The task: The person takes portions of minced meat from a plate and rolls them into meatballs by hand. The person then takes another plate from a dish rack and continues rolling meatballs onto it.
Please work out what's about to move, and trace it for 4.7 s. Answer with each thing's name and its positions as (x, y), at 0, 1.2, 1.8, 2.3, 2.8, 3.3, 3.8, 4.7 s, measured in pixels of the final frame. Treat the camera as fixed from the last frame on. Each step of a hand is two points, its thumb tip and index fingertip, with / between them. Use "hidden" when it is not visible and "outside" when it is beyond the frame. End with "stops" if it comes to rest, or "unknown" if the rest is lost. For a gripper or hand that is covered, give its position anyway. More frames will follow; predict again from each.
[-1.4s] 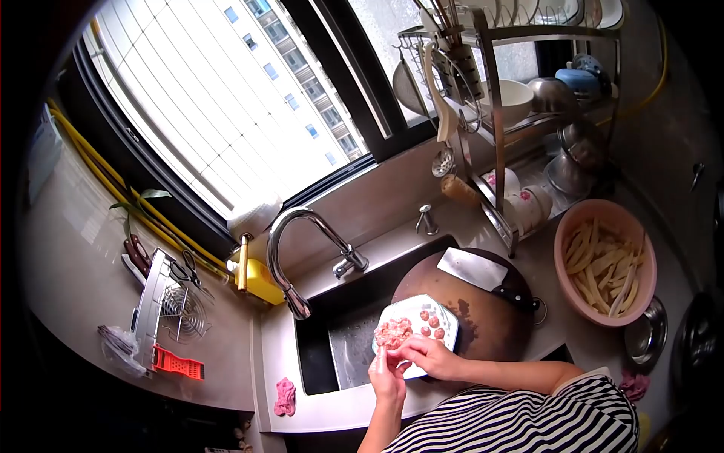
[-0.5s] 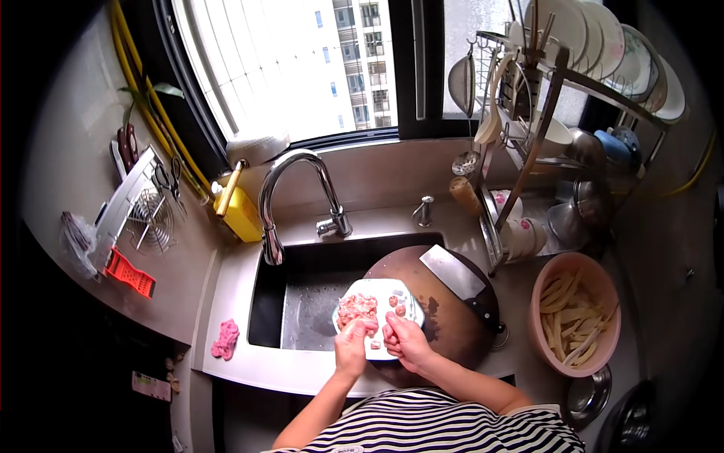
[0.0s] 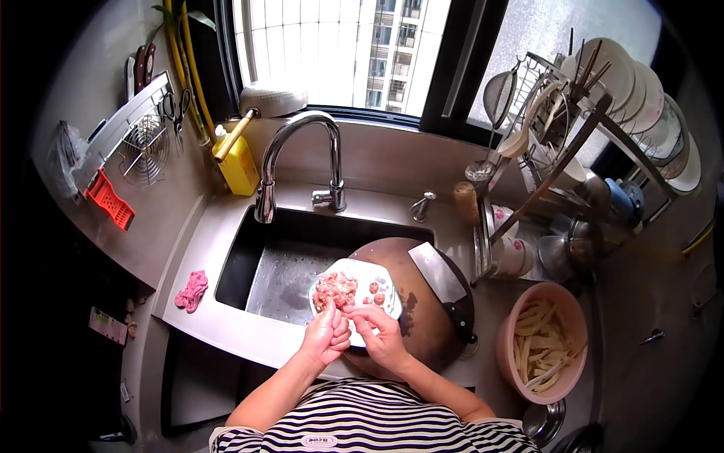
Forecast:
left hand: (328, 300)/(337, 321) (334, 300)/(347, 328) (324, 289)/(361, 290) (314, 279)/(341, 266) (317, 277)/(351, 266) (322, 275)/(359, 270) (320, 278)/(355, 269) (326, 285)/(361, 278)
right hand: (355, 322)/(349, 320) (371, 301)/(352, 308) (328, 330)/(328, 305) (311, 328)/(321, 280) (305, 313)/(318, 257) (322, 313)/(335, 267) (315, 327)/(324, 280) (314, 328)/(325, 276)

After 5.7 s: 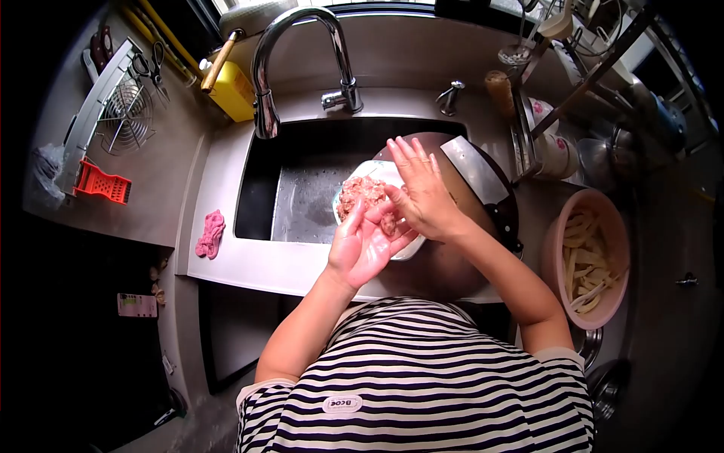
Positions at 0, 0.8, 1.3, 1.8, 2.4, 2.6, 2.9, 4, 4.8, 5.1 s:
small meatball: (388, 224) (403, 215) (395, 222) (387, 228) (395, 242) (414, 193) (396, 175) hidden hidden hidden
left hand: (362, 196)/(400, 196) (343, 190)/(380, 193) (364, 200)/(379, 234) (356, 201)/(384, 205) (385, 215)/(399, 227) (354, 203)/(368, 211) (344, 206)/(354, 210) (367, 223)/(338, 192) (364, 223)/(341, 194) (362, 219)/(341, 196)
right hand: (384, 189)/(392, 144) (432, 184)/(388, 194) (438, 194)/(398, 200) (427, 208)/(389, 201) (416, 222)/(392, 228) (414, 194)/(406, 182) (395, 178)/(391, 165) (387, 192)/(377, 182) (381, 195)/(377, 185) (377, 191)/(380, 185)

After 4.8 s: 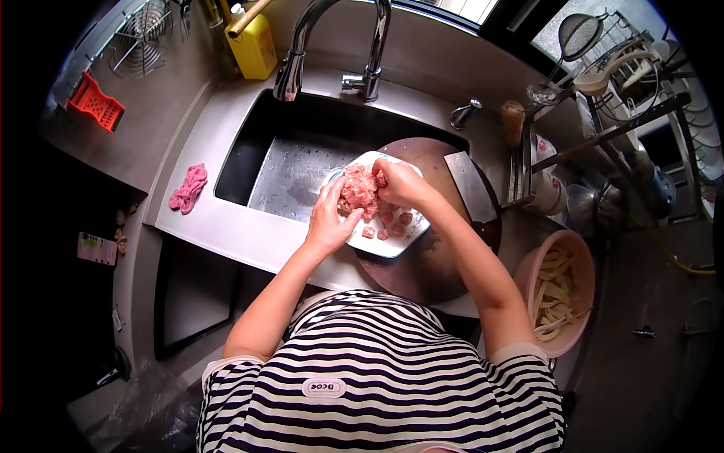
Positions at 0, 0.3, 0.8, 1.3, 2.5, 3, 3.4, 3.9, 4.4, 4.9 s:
left hand: (359, 211)/(343, 177) (359, 207)/(343, 179) (339, 178)/(361, 183) (328, 175)/(340, 206) (359, 192)/(384, 199) (348, 179)/(350, 220) (411, 228)/(408, 214) (416, 255)/(419, 210) (371, 200)/(397, 210) (404, 227)/(396, 232)
right hand: (382, 188)/(379, 177) (380, 183)/(384, 178) (356, 225)/(347, 209) (369, 227)/(361, 217) (379, 213)/(376, 208) (420, 196)/(390, 203) (413, 203)/(395, 205) (427, 190)/(412, 209) (381, 246)/(386, 229) (418, 206)/(390, 204)

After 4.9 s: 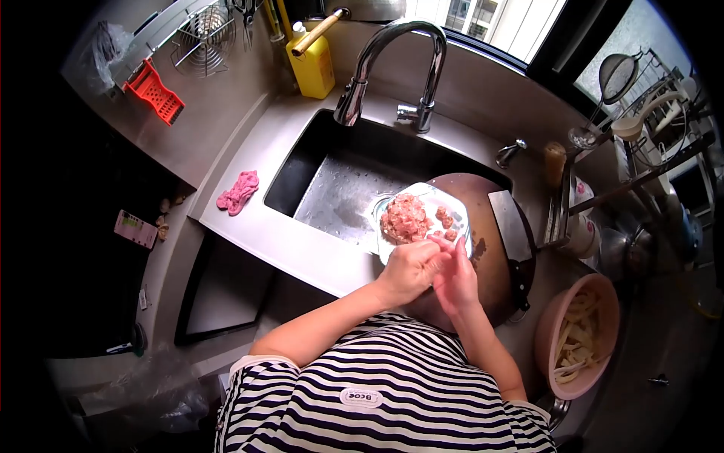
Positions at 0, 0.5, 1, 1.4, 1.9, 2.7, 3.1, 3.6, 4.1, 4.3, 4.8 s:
left hand: (447, 258)/(438, 262) (421, 231)/(436, 248) (421, 231)/(432, 254) (465, 280)/(455, 264) (429, 231)/(443, 248) (459, 272)/(449, 262) (417, 226)/(437, 238) (457, 270)/(445, 264) (412, 229)/(431, 242) (411, 226)/(416, 248) (455, 261)/(449, 259)
right hand: (461, 240)/(436, 236) (502, 265)/(477, 276) (449, 254)/(443, 248) (458, 243)/(430, 244) (521, 287)/(506, 240) (461, 242)/(437, 242) (423, 263)/(425, 247) (457, 241)/(429, 240) (421, 275)/(426, 260) (431, 272)/(429, 258) (459, 241)/(444, 254)

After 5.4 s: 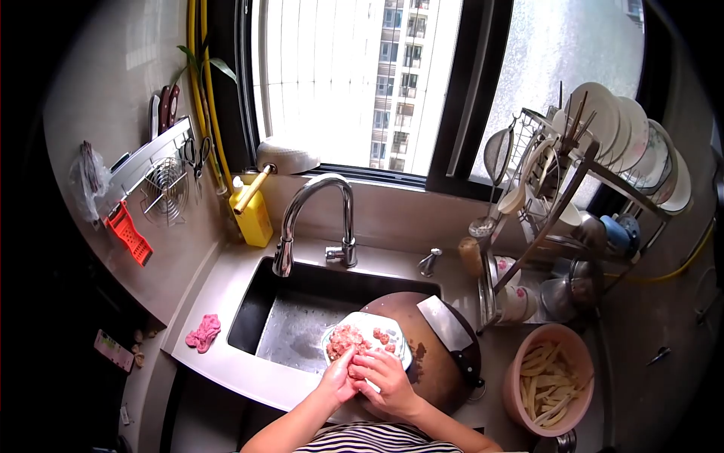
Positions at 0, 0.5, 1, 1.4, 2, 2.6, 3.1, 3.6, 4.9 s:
small meatball: hidden hidden hidden hidden (355, 365) (369, 371) hidden hidden hidden
left hand: (348, 345)/(360, 355) (390, 373)/(386, 371) (355, 346)/(379, 353) (369, 359)/(372, 369) (348, 348)/(362, 358) (350, 353)/(377, 371) (341, 345)/(362, 355) (347, 354)/(358, 369) (333, 343)/(353, 366)
right hand: (359, 380)/(358, 366) (389, 352)/(378, 358) (372, 385)/(372, 372) (383, 355)/(365, 357) (392, 354)/(363, 351) (394, 352)/(370, 356) (388, 353)/(379, 367) (376, 372)/(367, 373) (403, 352)/(378, 356)

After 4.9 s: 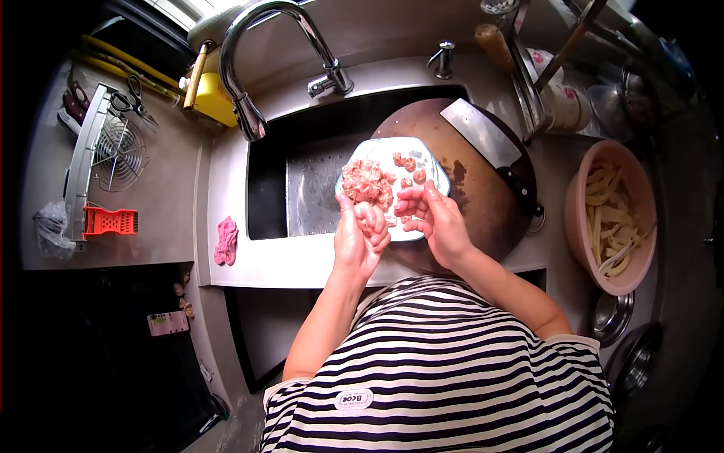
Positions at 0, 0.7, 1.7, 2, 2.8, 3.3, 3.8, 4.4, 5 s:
mound of minced meat: (366, 183) (366, 183) (366, 183) (366, 183) (366, 183) (379, 184) (330, 191) (314, 216) (309, 222)
small meatball: hidden (384, 235) hidden hidden (421, 179) (430, 175) (414, 165) (382, 162) (387, 163)
left hand: (337, 196)/(369, 220) (365, 200)/(385, 215) (376, 203)/(403, 203) (368, 201)/(377, 237) (383, 214)/(377, 155) (381, 195)/(382, 172) (331, 181)/(331, 167) (314, 207)/(315, 190) (306, 214)/(305, 192)
right hand: (432, 182)/(401, 196) (427, 197)/(385, 196) (382, 243)/(385, 237) (413, 213)/(402, 214) (434, 186)/(426, 175) (438, 177)/(432, 170) (413, 171)/(406, 155) (382, 165)/(380, 162) (390, 163)/(389, 162)

